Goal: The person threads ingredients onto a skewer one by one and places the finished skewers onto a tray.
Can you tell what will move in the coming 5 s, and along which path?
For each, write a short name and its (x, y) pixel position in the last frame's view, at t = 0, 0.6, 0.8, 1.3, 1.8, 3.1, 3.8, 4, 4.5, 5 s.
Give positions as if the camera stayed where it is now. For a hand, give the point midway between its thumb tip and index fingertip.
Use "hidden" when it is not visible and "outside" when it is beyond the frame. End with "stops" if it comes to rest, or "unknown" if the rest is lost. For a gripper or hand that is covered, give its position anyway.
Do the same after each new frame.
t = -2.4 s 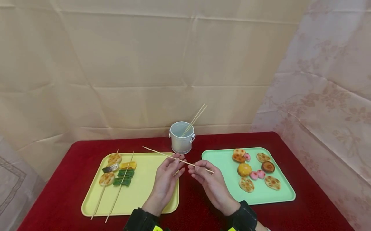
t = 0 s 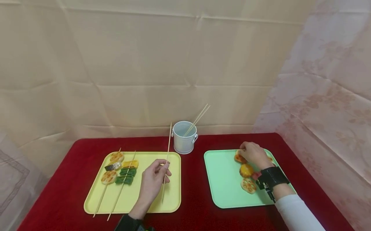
bamboo skewer: (168, 159) (166, 160) (166, 160) (168, 160) (173, 161) (184, 173) (185, 173) (185, 172) (183, 170) (184, 169)
small pale lotus root slice: hidden hidden (240, 151) (235, 144) (224, 145) (206, 148) (206, 147) (205, 146) (204, 146) (195, 150)
left hand: (170, 164) (168, 165) (168, 164) (170, 165) (173, 167) (181, 179) (181, 180) (180, 181) (179, 177) (182, 176)
right hand: (240, 152) (240, 151) (240, 150) (234, 142) (225, 141) (209, 145) (209, 145) (209, 145) (207, 144) (200, 149)

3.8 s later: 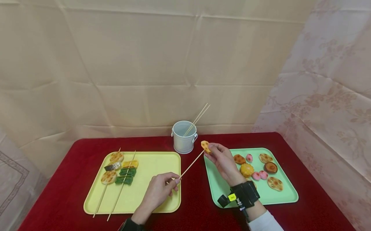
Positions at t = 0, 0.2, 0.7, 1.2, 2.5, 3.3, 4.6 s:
bamboo skewer: (185, 173) (185, 172) (183, 170) (184, 169) (183, 168) (181, 167) (174, 161)
small pale lotus root slice: (206, 147) (205, 146) (203, 146) (194, 150) (182, 169) (179, 169) (172, 162)
left hand: (181, 180) (180, 181) (179, 177) (181, 176) (184, 177) (182, 176) (175, 170)
right hand: (209, 145) (209, 144) (207, 144) (200, 149) (186, 165) (194, 159) (240, 159)

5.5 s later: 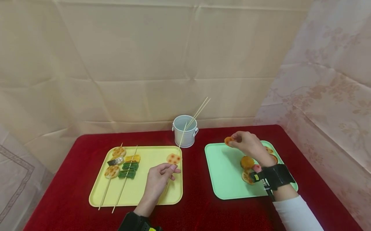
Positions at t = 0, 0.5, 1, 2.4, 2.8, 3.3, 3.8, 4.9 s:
bamboo skewer: (176, 157) (176, 159) (179, 162) (188, 170) (187, 170) (185, 166) stops
small pale lotus root slice: (173, 158) (173, 160) (177, 163) (185, 172) (185, 172) (182, 167) stops
small orange-brown lotus root slice: (229, 141) (216, 137) (212, 135) (210, 135) (209, 136) (201, 141) (191, 150) (188, 158)
left hand: (177, 166) (177, 167) (180, 171) (186, 180) (185, 180) (182, 174) stops
right hand: (231, 142) (218, 137) (215, 134) (213, 135) (212, 136) (204, 140) (195, 149) (193, 153)

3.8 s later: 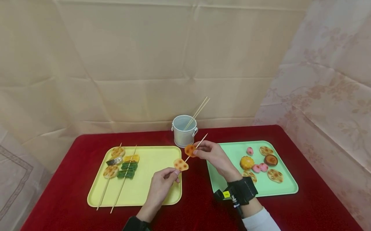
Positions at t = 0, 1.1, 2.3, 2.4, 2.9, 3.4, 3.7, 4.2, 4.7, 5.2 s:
small orange-brown lotus root slice: (191, 150) (187, 158) (185, 157) (184, 158) (179, 156) (179, 157) (181, 158) (185, 161) stops
yellow corn cob piece: (247, 162) (247, 162) (247, 162) (247, 162) (246, 162) (246, 158) (241, 151) (231, 143) (221, 137) (215, 138)
left hand: (181, 171) (181, 174) (177, 171) (177, 172) (175, 172) (176, 172) (177, 174) (180, 177) stops
right hand: (194, 149) (192, 153) (231, 148) (236, 149) (247, 163) (244, 161) (239, 151) (227, 139) (222, 128) (217, 133)

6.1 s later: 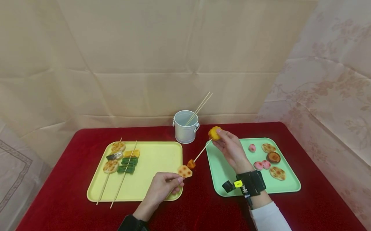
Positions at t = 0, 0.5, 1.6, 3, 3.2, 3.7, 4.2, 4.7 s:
bamboo skewer: (188, 169) (187, 167) (184, 165) (181, 163) stops
small pale lotus root slice: (185, 171) (184, 170) (181, 167) (178, 166) stops
small orange-brown lotus root slice: (191, 164) (190, 163) (187, 159) (184, 158) stops
yellow corn cob piece: (214, 133) (209, 138) (193, 150) (190, 149) (188, 147) stops
large pale lotus root slice: (251, 175) (251, 175) (251, 175) (251, 175) (251, 175) (250, 174) (246, 173) (241, 163)
left hand: (184, 179) (184, 178) (181, 175) (179, 174) (178, 173) stops
right hand: (218, 130) (210, 134) (195, 146) (246, 163) (248, 169) (251, 173) (244, 174) (235, 163)

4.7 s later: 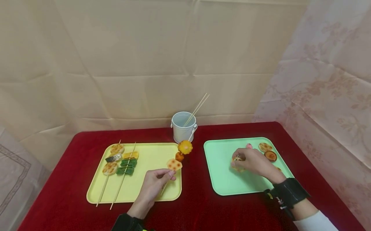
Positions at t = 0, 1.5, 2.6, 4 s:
small orange-brown lotus root slice: (180, 157) (185, 162) stops
large pale lotus root slice: (238, 162) (209, 130) (201, 135) (197, 137)
right hand: (233, 162) (212, 127) (204, 132) (198, 138)

